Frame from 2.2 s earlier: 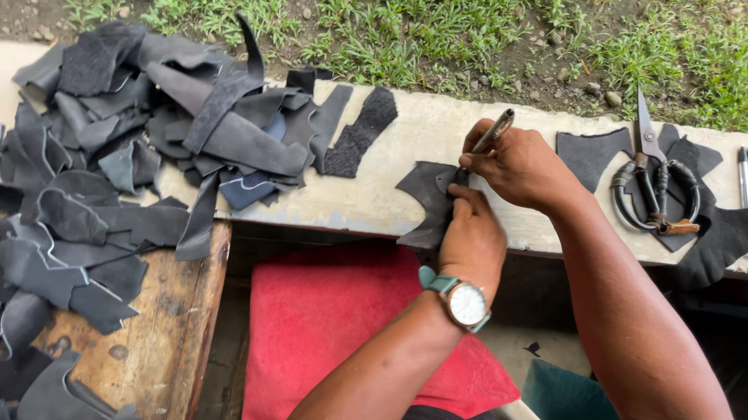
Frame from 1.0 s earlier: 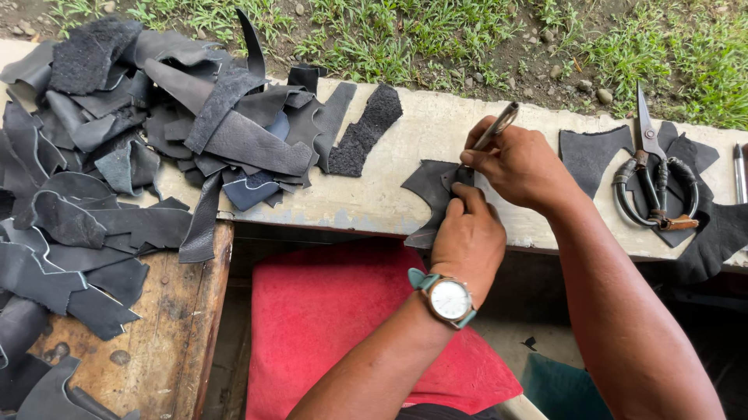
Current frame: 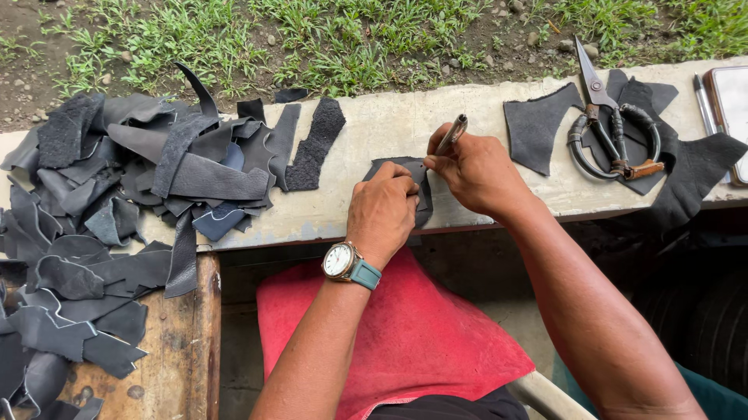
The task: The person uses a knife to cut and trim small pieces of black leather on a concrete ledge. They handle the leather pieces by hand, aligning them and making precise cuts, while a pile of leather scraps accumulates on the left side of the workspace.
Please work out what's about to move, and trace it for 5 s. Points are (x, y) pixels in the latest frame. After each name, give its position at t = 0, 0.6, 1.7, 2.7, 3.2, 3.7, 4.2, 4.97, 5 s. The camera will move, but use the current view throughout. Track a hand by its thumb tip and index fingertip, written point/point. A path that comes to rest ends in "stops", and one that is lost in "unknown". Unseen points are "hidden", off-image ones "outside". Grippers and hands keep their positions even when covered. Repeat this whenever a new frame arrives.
silver pen-like tool: (450, 138) (445, 146) (451, 181) (426, 153) (424, 151) (450, 146) (523, 175) (406, 239) (406, 239)
small dark gray pattern template: (414, 171) (412, 171) (417, 173) (403, 180) (408, 177) (413, 175) (415, 177) (342, 184) (340, 185)
broad notched black leather piece: (418, 195) (420, 198) (420, 196) (386, 183) (393, 184) (392, 183) (424, 200) (394, 190) (393, 191)
left hand: (418, 198)/(417, 192) (418, 197)/(416, 190) (417, 196)/(416, 190) (424, 213)/(425, 195) (439, 223)/(432, 194) (431, 219)/(430, 193) (419, 189)/(401, 173) (337, 185)/(326, 180) (333, 187)/(322, 182)
right hand: (427, 160)/(436, 155) (425, 173)/(432, 165) (430, 201)/(432, 191) (406, 173)/(412, 168) (409, 170)/(413, 162) (432, 162)/(436, 158) (494, 195)/(482, 186) (416, 236)/(396, 205) (418, 233)/(399, 208)

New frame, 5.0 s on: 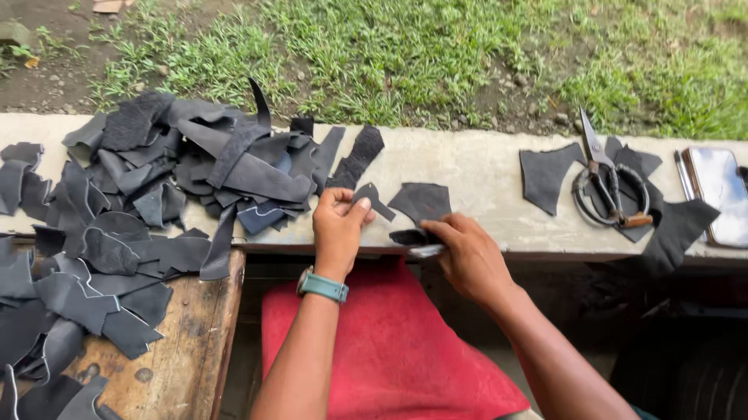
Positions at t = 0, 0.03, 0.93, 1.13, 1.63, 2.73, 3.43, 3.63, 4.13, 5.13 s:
silver pen-like tool: (428, 251) (427, 252) (418, 288) (417, 288) (414, 296) (411, 289) (529, 178) (440, 175) (429, 192) (426, 181)
small dark gray pattern template: (370, 198) (369, 199) (402, 199) (404, 201) (403, 205) (407, 204) (412, 202) (415, 200) (427, 191) (425, 191)
broad notched black leather piece: (422, 207) (420, 208) (420, 215) (423, 215) (423, 219) (425, 217) (415, 225) (422, 225) (435, 230) (437, 227)
left hand: (366, 199)/(357, 194) (363, 200)/(353, 195) (403, 202)/(390, 187) (402, 204)/(389, 192) (401, 208)/(389, 195) (392, 201)/(393, 193) (448, 227)/(435, 209) (430, 228)/(442, 205) (439, 213)/(440, 206) (443, 226)/(461, 204)
right hand: (437, 250)/(423, 220) (438, 248)/(424, 223) (422, 262)/(415, 243) (425, 270)/(415, 247) (418, 269)/(409, 248) (423, 272)/(412, 250) (494, 171)/(486, 173) (422, 199)/(427, 191) (420, 217)/(434, 218) (418, 204)/(426, 203)

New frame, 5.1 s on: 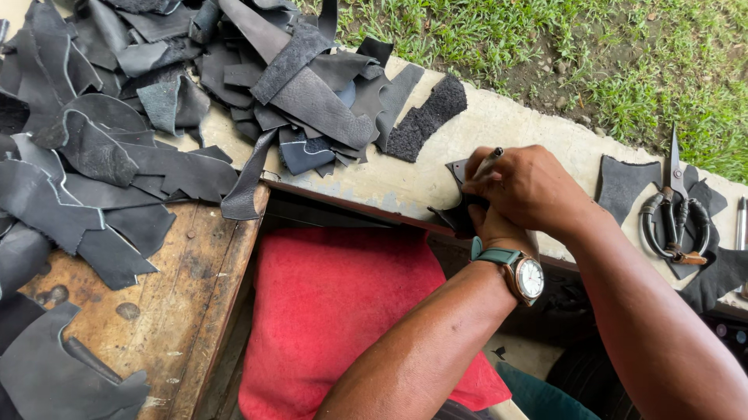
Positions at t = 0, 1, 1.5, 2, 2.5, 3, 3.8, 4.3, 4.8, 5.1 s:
silver pen-like tool: (487, 163) (474, 137) (480, 131) (477, 129) (504, 140) (481, 130) (509, 153) (505, 160) (491, 177) (507, 184)
small dark gray pattern template: (458, 170) (453, 173) (454, 171) (451, 177) (442, 178) (443, 179) (461, 168) (462, 168) (462, 167) (465, 175)
broad notched black leather piece: (460, 213) (456, 209) (455, 209) (453, 213) (479, 200) (476, 203) (475, 208) (471, 213) stops
left hand: (470, 214)/(492, 195) (470, 211)/(490, 203) (479, 214)/(496, 201) (496, 229)/(492, 216) (461, 222)/(457, 210) (465, 224)/(462, 210) (444, 198)/(455, 192) (447, 195)/(455, 190) (451, 193)/(453, 187) (453, 200)/(455, 188)
right hand: (470, 188)/(476, 188) (455, 161)/(459, 157) (461, 153)/(464, 154) (458, 157)/(463, 153) (480, 163)/(481, 159) (457, 155)/(459, 152) (481, 168)/(484, 170) (481, 172)/(482, 172) (471, 194)/(472, 190) (479, 201)/(483, 197)

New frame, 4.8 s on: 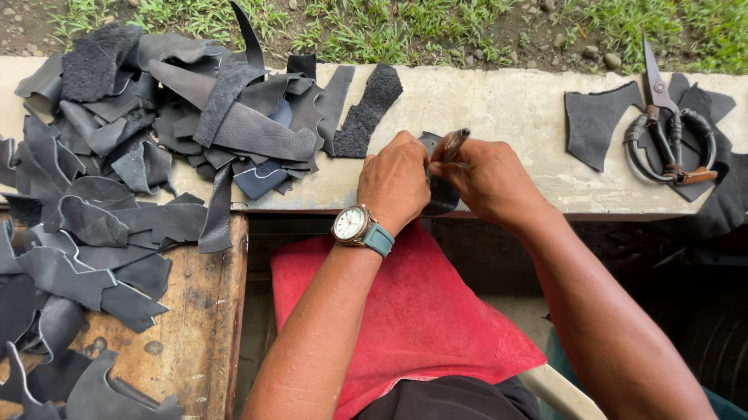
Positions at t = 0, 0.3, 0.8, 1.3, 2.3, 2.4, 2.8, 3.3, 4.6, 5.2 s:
silver pen-like tool: (452, 147) (467, 150) (467, 155) (466, 114) (459, 106) (469, 109) (462, 114) (517, 147) (521, 225) (512, 204)
small dark gray pattern template: (427, 145) (430, 151) (429, 149) (417, 158) (414, 154) (415, 151) (415, 152) (413, 160) (442, 178) (411, 153)
broad notched black leather piece: (441, 191) (442, 189) (440, 188) (445, 171) (447, 171) (450, 172) (451, 176) (440, 180) (487, 199) (465, 175)
left hand: (422, 172)/(424, 165) (426, 177)/(424, 166) (426, 177)/(425, 166) (450, 194)/(439, 164) (443, 195)/(439, 180) (436, 194)/(434, 178) (437, 193)/(437, 176) (428, 176)/(402, 149) (452, 184)/(441, 161) (422, 153)/(409, 140)
right hand: (437, 169)/(439, 164) (444, 174)/(449, 168) (442, 177)/(445, 172) (438, 136)/(440, 134) (433, 128)/(436, 127) (444, 133)/(447, 130) (440, 135)/(444, 133) (498, 160)/(485, 153) (483, 241)/(496, 233) (495, 212)/(494, 222)

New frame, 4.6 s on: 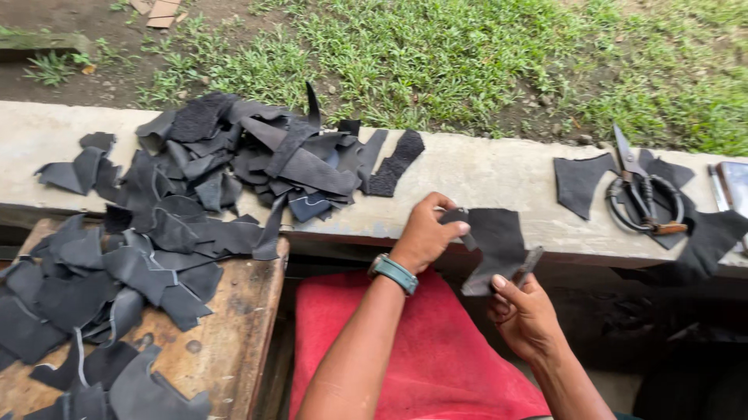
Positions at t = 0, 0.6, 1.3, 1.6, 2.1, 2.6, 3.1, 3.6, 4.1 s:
silver pen-like tool: (527, 266) (520, 250) (539, 224) (517, 224) (539, 226) (532, 230) (531, 229) (539, 226) (543, 226)
small dark gray pattern template: (457, 222) (432, 201) (431, 210) (416, 213) (427, 210) (432, 210) (423, 209) (421, 205) (424, 203)
broad notched black leather piece: (497, 243) (478, 223) (483, 213) (466, 215) (478, 217) (477, 223) (473, 219) stops
left hand: (466, 227)/(457, 208) (441, 201)/(430, 190) (443, 209)/(431, 200) (430, 215)/(417, 205) (441, 211)/(429, 201) (446, 213)/(433, 200) (445, 215)/(427, 200) (440, 209)/(424, 193) (445, 207)/(429, 195)
right hand: (494, 279)/(505, 273) (505, 256)/(505, 265) (521, 232)/(517, 242) (505, 230)/(502, 245) (514, 234)/(516, 244) (509, 242)/(514, 255) (508, 240)/(513, 251) (513, 238)/(517, 247) (517, 238)/(518, 244)

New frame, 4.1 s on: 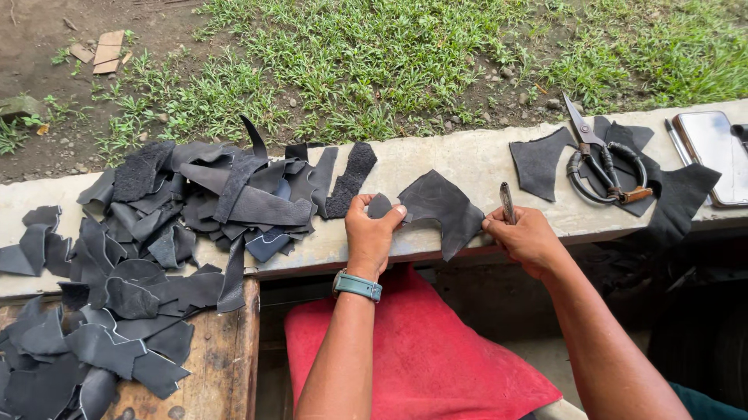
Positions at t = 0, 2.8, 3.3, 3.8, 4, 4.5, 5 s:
silver pen-like tool: (507, 204) hidden hidden hidden hidden (395, 238) (408, 196)
long tapered black leather piece: hidden hidden (134, 245) (43, 291) (57, 304) (351, 277) (442, 229)
left hand: (403, 207)/(385, 197) (131, 227)/(125, 219) (156, 249)/(122, 254) outside outside (305, 256)/(308, 258) (444, 266)/(445, 271)

